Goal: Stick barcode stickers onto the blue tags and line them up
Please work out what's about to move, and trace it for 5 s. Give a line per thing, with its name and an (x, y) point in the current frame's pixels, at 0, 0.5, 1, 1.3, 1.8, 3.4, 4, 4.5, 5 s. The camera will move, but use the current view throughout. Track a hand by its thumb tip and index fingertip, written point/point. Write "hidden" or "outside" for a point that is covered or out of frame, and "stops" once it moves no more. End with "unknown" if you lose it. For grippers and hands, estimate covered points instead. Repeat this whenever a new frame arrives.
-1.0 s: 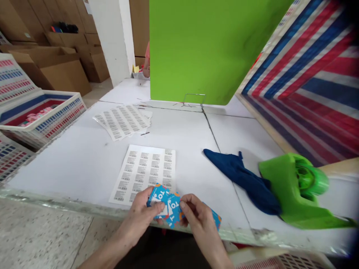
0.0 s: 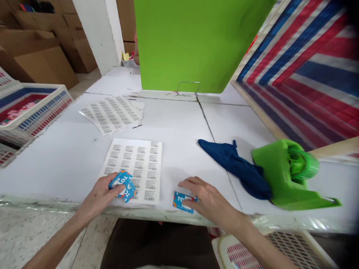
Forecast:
blue TOYS tag: (183, 202) (181, 200) (179, 204) (178, 209) (184, 197) (144, 107) (137, 106) (163, 138) (187, 158)
stack of blue TOYS tags: (123, 186) (126, 199) (136, 210) (135, 212) (144, 218) hidden hidden (132, 169) (170, 178)
left hand: (126, 185)/(128, 182) (131, 195)/(135, 192) (136, 207)/(141, 203) (135, 209)/(140, 202) (144, 214)/(148, 208) unknown
right hand: (186, 198)/(177, 191) (196, 199)/(192, 194) (187, 205)/(184, 204) (193, 216)/(187, 216) (188, 205)/(189, 205) (149, 105)/(148, 108) (142, 102)/(142, 105) (170, 137)/(168, 137) (198, 154)/(195, 156)

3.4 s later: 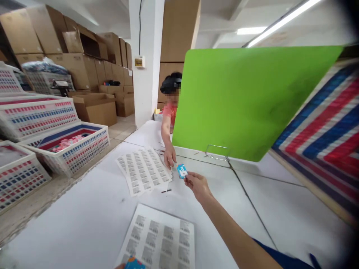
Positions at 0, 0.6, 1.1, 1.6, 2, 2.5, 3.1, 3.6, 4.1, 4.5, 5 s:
blue TOYS tag: (182, 171) (173, 165) (211, 231) outside outside outside outside outside outside outside outside
right hand: (187, 171)/(186, 173) (178, 163)/(177, 165) (223, 237)/(218, 232) outside outside outside outside outside outside outside outside

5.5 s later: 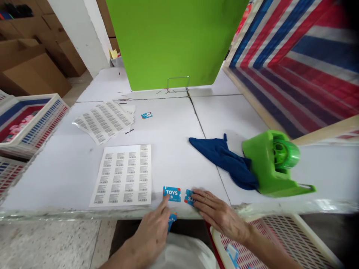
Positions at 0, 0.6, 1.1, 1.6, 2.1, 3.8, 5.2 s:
blue TOYS tag: (191, 197) (192, 195) (192, 195) (192, 194) (194, 206) (195, 198) (191, 200)
stack of blue TOYS tags: (171, 221) (163, 230) (123, 195) (115, 199) (107, 204) (156, 234) (166, 225)
left hand: (163, 223)/(172, 221) (160, 224)/(165, 225) (125, 191)/(126, 189) unknown
right hand: (201, 213)/(191, 205) (200, 225)/(190, 218) (170, 231)/(162, 215) (202, 203)/(196, 190) (208, 208)/(199, 205) (203, 203)/(200, 191) (197, 201)/(188, 194)

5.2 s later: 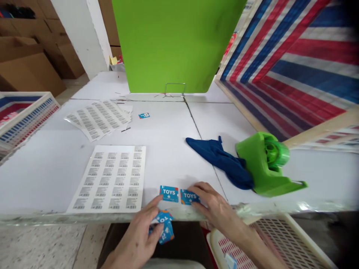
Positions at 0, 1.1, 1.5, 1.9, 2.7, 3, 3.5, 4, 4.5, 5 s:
blue TOYS tag: (169, 194) (164, 201) (170, 219) (165, 204) (160, 201) stops
stack of blue TOYS tags: (163, 226) (149, 242) (146, 250) (146, 248) (136, 214) (126, 215) (96, 181) (85, 195) (131, 219) (129, 223)
blue TOYS tag: hidden hidden hidden hidden (155, 216) (156, 201) (157, 198) (152, 198) (147, 216) (138, 211)
barcode sticker sheet: (111, 178) (111, 178) (111, 178) (111, 178) (111, 178) (111, 178) (116, 179) (92, 184) stops
left hand: (162, 223)/(168, 217) (150, 240)/(156, 222) (149, 246)/(153, 249) (150, 245)/(153, 251) (138, 208)/(142, 203) (129, 208)/(133, 206) (98, 177)/(98, 174) (96, 194)/(90, 176) (138, 210)/(140, 215) (134, 210)/(135, 215)
right hand: (195, 201)/(186, 193) (178, 207)/(168, 207) (187, 230)/(176, 227) (179, 205)/(169, 205) (157, 214)/(154, 221) (162, 201)/(158, 203) (162, 206)/(160, 194) (159, 195)/(157, 196) (147, 204)/(148, 210) (148, 201)/(147, 198)

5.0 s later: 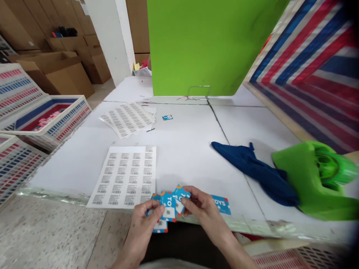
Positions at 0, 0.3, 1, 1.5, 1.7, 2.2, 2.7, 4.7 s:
stack of blue TOYS tags: (160, 215) (159, 218) (147, 225) (146, 225) (146, 224) (147, 227) (115, 187) (115, 187)
blue TOYS tag: (168, 206) (165, 208) (154, 215) (152, 215) (152, 214) (156, 217) (170, 201) (141, 196)
blue TOYS tag: (181, 198) (190, 199) (182, 196) (206, 174) (178, 190) (167, 198) stops
barcode sticker sheet: (126, 176) (126, 176) (126, 176) (126, 176) (126, 176) (126, 176) (125, 178) (107, 175)
left hand: (166, 204)/(165, 210) (162, 208)/(161, 213) (151, 214)/(149, 221) (149, 216)/(149, 224) (149, 214)/(148, 223) (150, 217)/(151, 224) (124, 185)/(126, 183) (113, 183)/(108, 170)
right hand: (180, 197)/(176, 195) (188, 200)/(187, 201) (186, 206)/(181, 195) (205, 187)/(204, 173) (185, 197)/(179, 184) (169, 204)/(164, 198) (171, 191)/(171, 193) (136, 191)/(136, 193)

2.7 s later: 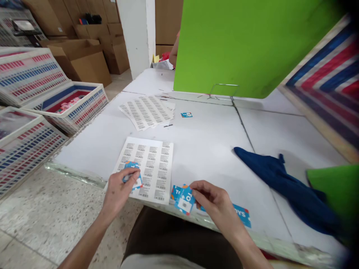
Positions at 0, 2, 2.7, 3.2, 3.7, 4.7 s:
stack of blue TOYS tags: (133, 176) (133, 176) (157, 196) (148, 183) (163, 187) (204, 200)
blue TOYS tag: (186, 200) (157, 189) (161, 185) stops
blue TOYS tag: hidden (141, 181) (163, 201) (169, 181) (258, 203) (273, 227)
barcode sticker sheet: (143, 169) (124, 163) stops
left hand: (142, 175)/(143, 174) (133, 172)/(127, 158) (159, 189)/(162, 194) (150, 186)/(150, 189) (160, 188)/(159, 186) (188, 194)/(186, 196)
right hand: (191, 190)/(189, 192) (156, 183)/(153, 185) (164, 188)/(162, 185) (176, 182)/(177, 184) (271, 207)/(262, 197) (213, 204)/(210, 213)

